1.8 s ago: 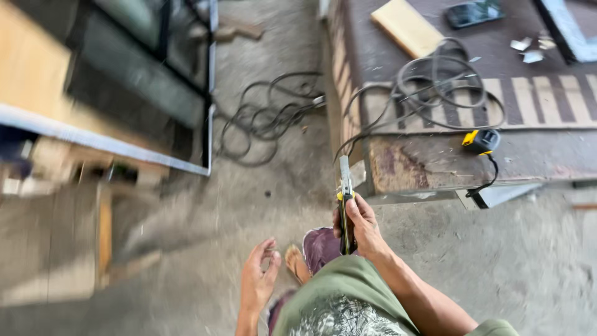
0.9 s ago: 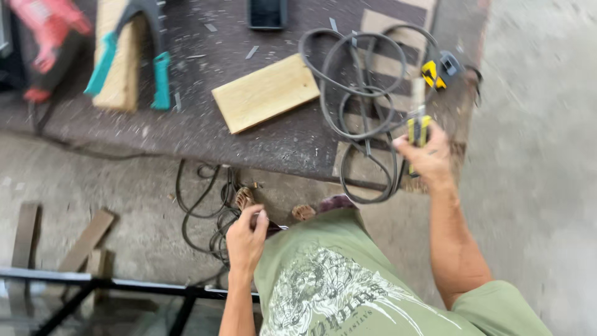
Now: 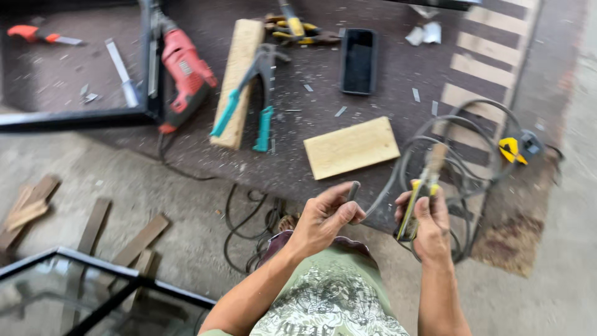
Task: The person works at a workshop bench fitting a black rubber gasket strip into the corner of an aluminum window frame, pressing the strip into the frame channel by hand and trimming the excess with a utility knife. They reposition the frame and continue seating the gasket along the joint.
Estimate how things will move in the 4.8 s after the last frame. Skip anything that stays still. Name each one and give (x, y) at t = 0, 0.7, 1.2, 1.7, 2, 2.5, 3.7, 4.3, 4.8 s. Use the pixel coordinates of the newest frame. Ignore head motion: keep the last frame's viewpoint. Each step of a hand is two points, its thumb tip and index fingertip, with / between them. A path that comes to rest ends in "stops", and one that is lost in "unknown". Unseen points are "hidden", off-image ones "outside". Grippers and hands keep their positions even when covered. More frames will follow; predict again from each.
yellow and black utility knife: (422, 191) (332, 177) (321, 182) (317, 187) (314, 185) (314, 183) (326, 117) (338, 125) (338, 125)
long dark rubber gasket strip: (448, 163) (410, 157) (402, 155) (403, 156) (403, 155) (402, 155) (399, 147) (367, 145) (269, 120)
small black aluminum window frame: (75, 61) (75, 61) (75, 61) (75, 61) (75, 61) (75, 61) (75, 61) (75, 61) (11, 47)
left hand: (353, 208)/(357, 186) (314, 173)/(310, 167) (310, 178)/(308, 176) (304, 179)/(301, 179) (301, 178)/(298, 178) (299, 176)/(296, 176) (294, 177)/(282, 159) (218, 141)/(217, 138) (159, 109)/(157, 107)
right hand: (424, 198)/(415, 184) (335, 188)/(338, 171) (327, 196)/(328, 176) (322, 204)/(321, 184) (319, 203)/(318, 183) (320, 200)/(318, 181) (324, 153)/(327, 131) (309, 174)/(309, 164) (228, 147)/(226, 138)

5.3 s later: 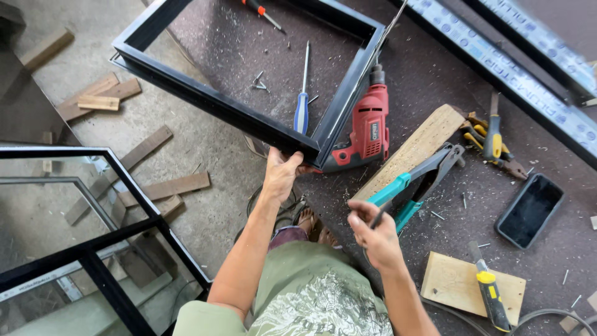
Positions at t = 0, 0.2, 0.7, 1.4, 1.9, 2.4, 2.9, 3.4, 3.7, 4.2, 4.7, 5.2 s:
long dark rubber gasket strip: (527, 319) (547, 318) (553, 331) outside outside outside outside outside stops
small black aluminum window frame: (257, 61) (252, 45) (257, 40) (382, 112) (410, 114) (404, 142) (404, 159) (395, 166) (389, 163) (395, 165) (395, 166) (400, 156)
left hand: (302, 147)/(297, 135) (291, 132)/(290, 121) (288, 124)/(288, 114) (344, 232)/(350, 216) (335, 190)/(337, 180) (345, 221)/(342, 200) (357, 230)/(354, 211) (350, 227)/(345, 207) (348, 227)/(343, 210) (350, 230)/(346, 210) (349, 231)/(344, 211) (349, 230)/(336, 206)
right hand: (349, 218)/(349, 202) (343, 135)/(336, 132) (315, 86)/(326, 83) (403, 233)/(412, 225) (389, 216)/(382, 211) (369, 265)/(364, 248) (353, 263)/(357, 258) (348, 254)/(350, 249) (347, 251)/(350, 247) (348, 250)/(351, 245) (342, 248)/(355, 243) (344, 242)/(348, 241)

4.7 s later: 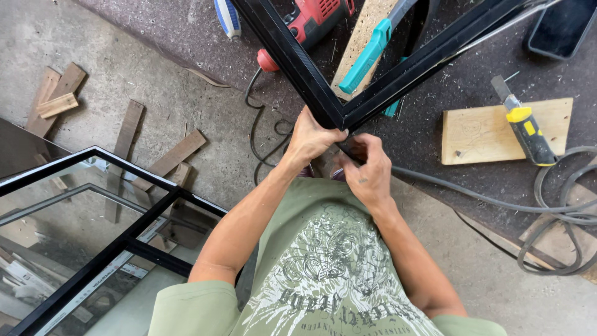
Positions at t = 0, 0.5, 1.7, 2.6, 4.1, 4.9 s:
long dark rubber gasket strip: (552, 210) (555, 211) (570, 208) (574, 190) (571, 207) (571, 200)
small black aluminum window frame: (368, 23) (373, 5) outside outside outside outside
left hand: (346, 131)/(334, 111) (345, 131)/(323, 110) (348, 125)/(320, 107) (349, 123)/(322, 106) (350, 125)/(322, 115) (347, 124)/(322, 113)
right hand: (344, 153)/(356, 141) (345, 146)/(349, 143) (359, 160)/(353, 167) (368, 152)/(366, 155) (355, 151)/(356, 147) (345, 143)/(344, 143)

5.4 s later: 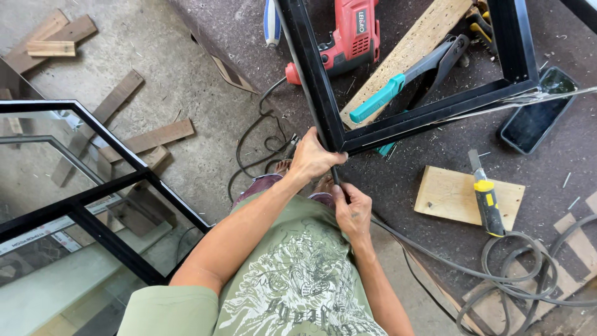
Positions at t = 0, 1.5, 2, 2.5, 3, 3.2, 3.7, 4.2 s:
long dark rubber gasket strip: (508, 275) (499, 260) (501, 286) (498, 290) (499, 289) (502, 290) (497, 277) (500, 287)
small black aluminum window frame: (406, 42) (401, 15) (406, 46) (407, 56) (408, 47) (408, 40) (408, 19) (412, 25)
right hand: (336, 187)/(334, 188) (341, 186)/(343, 183) (336, 182)/(335, 179) (334, 172)/(329, 177) (338, 177)/(336, 178) (337, 164)/(332, 168) stops

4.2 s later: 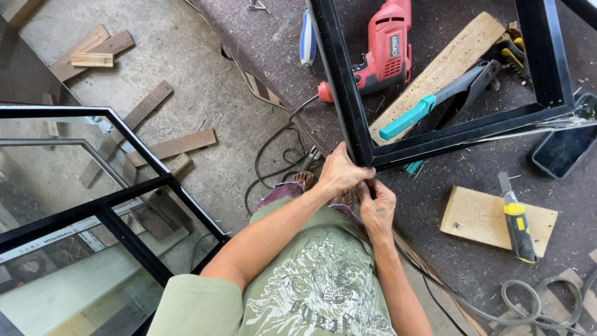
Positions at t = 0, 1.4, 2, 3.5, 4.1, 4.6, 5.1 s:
yellow and black utility knife: (517, 219) (517, 219) (517, 219) (517, 219) (524, 223) (359, 220) (362, 217)
long dark rubber gasket strip: (527, 313) (538, 301) (563, 285) (492, 308) (518, 311) (481, 301) (472, 298)
small black aluminum window frame: (438, 47) (439, 40) (441, 33) (383, 83) (393, 84) (382, 94) (377, 116)
left hand: (372, 172)/(355, 153) (359, 164)/(340, 144) outside (339, 173)/(337, 168) (332, 169)/(333, 159) (357, 180)/(366, 175) (363, 181)/(366, 176)
right hand: (359, 181)/(356, 184) (367, 175)/(366, 170) (372, 165)/(371, 159) (343, 202)/(349, 194) (502, 231)/(526, 228) (346, 226)/(367, 219) (346, 219)/(367, 214)

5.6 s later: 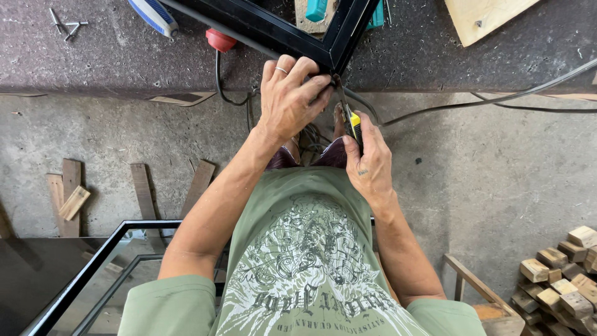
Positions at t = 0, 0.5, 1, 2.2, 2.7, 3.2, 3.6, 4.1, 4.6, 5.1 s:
yellow and black utility knife: (354, 122) (350, 126) (353, 124) (351, 123) (355, 127) (360, 131) (380, 145) outside stops
long dark rubber gasket strip: (522, 93) (525, 92) (507, 98) (537, 89) (566, 80) outside stops
small black aluminum window frame: (280, 17) (279, 21) (287, 28) (280, 20) (266, 4) outside outside outside outside outside
left hand: (330, 89)/(327, 80) (325, 97)/(323, 84) (328, 92)/(328, 82) (325, 93)/(325, 82) (321, 91)/(325, 82) (319, 93)/(324, 84) (305, 104)/(310, 92) (300, 107)/(296, 106) (303, 102)/(282, 97) (312, 89)/(297, 101)
right hand: (345, 134)/(359, 110) (342, 141)/(355, 114) (347, 139)/(359, 112) (345, 140)/(355, 114) (349, 141)/(360, 115) (352, 145)/(363, 124) (364, 157)/(380, 138) (486, 48)/(529, 7) (329, 100)/(325, 106) (325, 82)/(321, 90)

